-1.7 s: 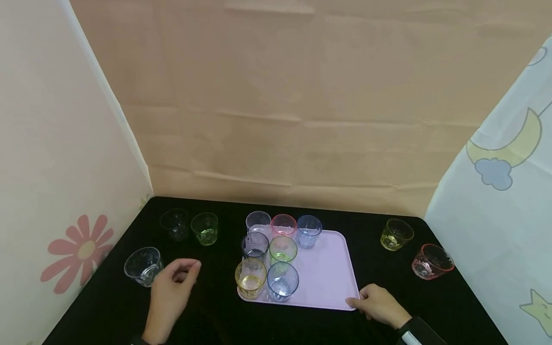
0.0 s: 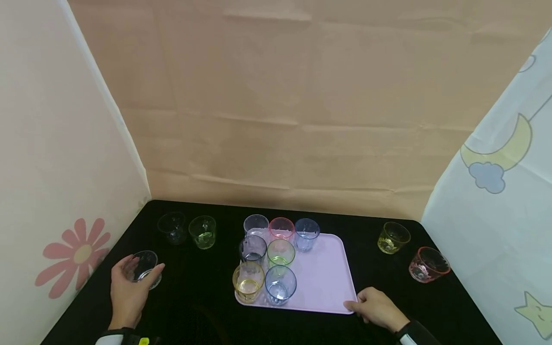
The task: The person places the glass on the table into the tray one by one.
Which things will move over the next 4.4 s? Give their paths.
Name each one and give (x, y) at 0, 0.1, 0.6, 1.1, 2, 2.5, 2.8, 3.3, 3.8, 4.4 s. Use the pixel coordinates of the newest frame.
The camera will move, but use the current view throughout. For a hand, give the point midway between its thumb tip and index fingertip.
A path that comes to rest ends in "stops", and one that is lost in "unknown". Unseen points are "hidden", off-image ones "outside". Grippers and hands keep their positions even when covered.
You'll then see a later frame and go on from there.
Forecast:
clear glass: (142, 269) (143, 269) (143, 269) (155, 273) (240, 297) (282, 317) (289, 321) stops
left hand: (142, 262) (142, 263) (143, 263) (154, 268) (252, 293) (293, 318) (300, 323) (291, 317) (286, 315) (283, 316)
right hand: (358, 315) (359, 315) (358, 315) (363, 299) (340, 279) (321, 283) (317, 284) (308, 289) (301, 315) (296, 319)

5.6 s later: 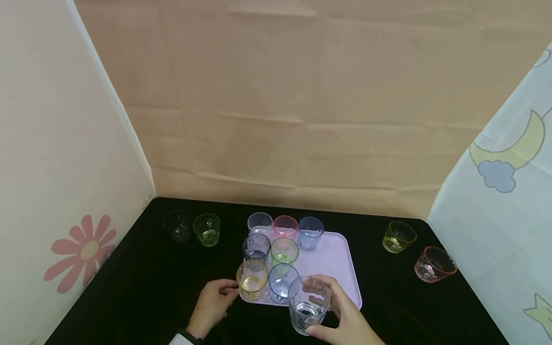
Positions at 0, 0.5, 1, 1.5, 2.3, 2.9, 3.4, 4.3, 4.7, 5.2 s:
clear glass: (309, 304) (327, 280) (325, 270) (316, 262) (311, 257) stops
right hand: (314, 303) (331, 281) (328, 273) (321, 270) (319, 260) (319, 260) (321, 259) (367, 290) (363, 311) (363, 314)

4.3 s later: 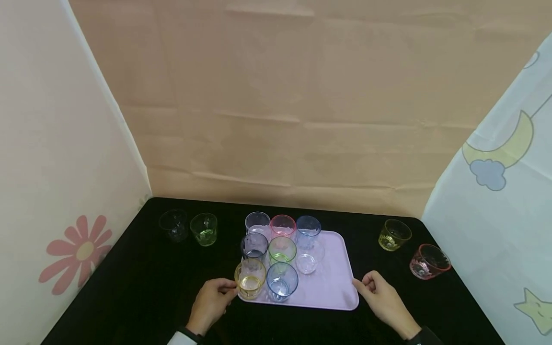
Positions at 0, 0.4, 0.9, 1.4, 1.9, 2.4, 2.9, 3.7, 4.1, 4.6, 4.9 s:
green glass: (204, 229) (204, 229) (204, 229) (204, 229) (204, 229) (204, 229) (204, 228) (206, 230) (205, 232) (208, 237) (218, 242)
left hand: (239, 294) (239, 295) (239, 294) (230, 283) (200, 244) (205, 235) (204, 228) (206, 231) (205, 232) (211, 237) (220, 240)
right hand: (364, 288) (361, 308) stops

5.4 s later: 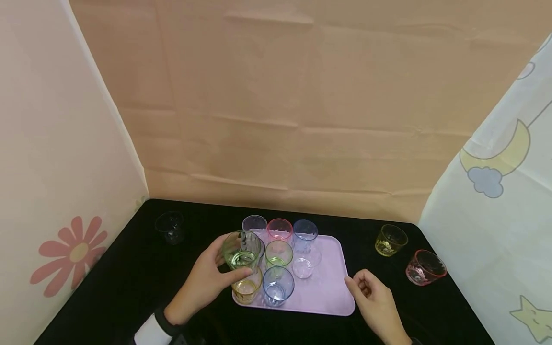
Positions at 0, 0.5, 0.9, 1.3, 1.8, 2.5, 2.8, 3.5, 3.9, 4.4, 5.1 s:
green glass: (242, 254) (282, 275) (306, 293) (308, 295) (308, 294) (326, 284) (327, 284) (323, 289) (321, 290) (316, 289) (310, 288)
left hand: (247, 253) (286, 279) (309, 298) (311, 301) (311, 300) (238, 251) (226, 259) (232, 285) stops
right hand: (354, 286) (323, 290) (314, 297) (309, 293) (305, 298) (322, 288) (323, 289) (322, 293) (321, 295) (316, 295) (310, 296)

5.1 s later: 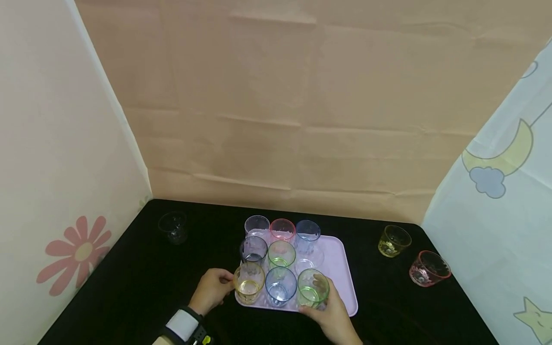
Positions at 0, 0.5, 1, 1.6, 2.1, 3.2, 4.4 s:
left hand: (236, 287) (237, 288) (236, 287) (237, 287) (237, 287) (213, 249) (166, 222)
right hand: (312, 296) (312, 297) (319, 295) (359, 291) (362, 314) stops

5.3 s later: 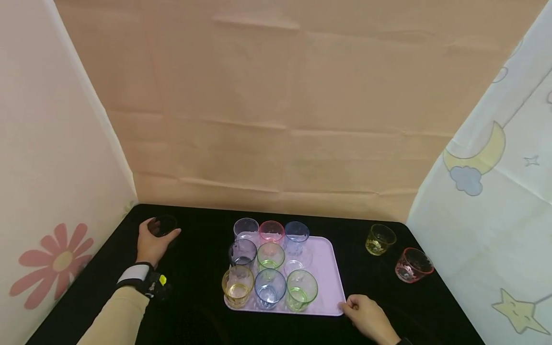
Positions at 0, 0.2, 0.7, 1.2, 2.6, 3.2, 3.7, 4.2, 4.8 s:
smoky gray glass: (162, 229) (164, 229) (176, 223) (209, 221) (298, 278) (298, 275) (297, 274) (301, 277) (313, 276)
left hand: (165, 227) (165, 227) (178, 219) (216, 220) (300, 277) (294, 275) (289, 273) (253, 242) (218, 260)
right hand: (349, 316) (349, 316) (352, 298) (342, 280) (323, 260) (307, 277) (304, 277) (308, 278) (320, 276)

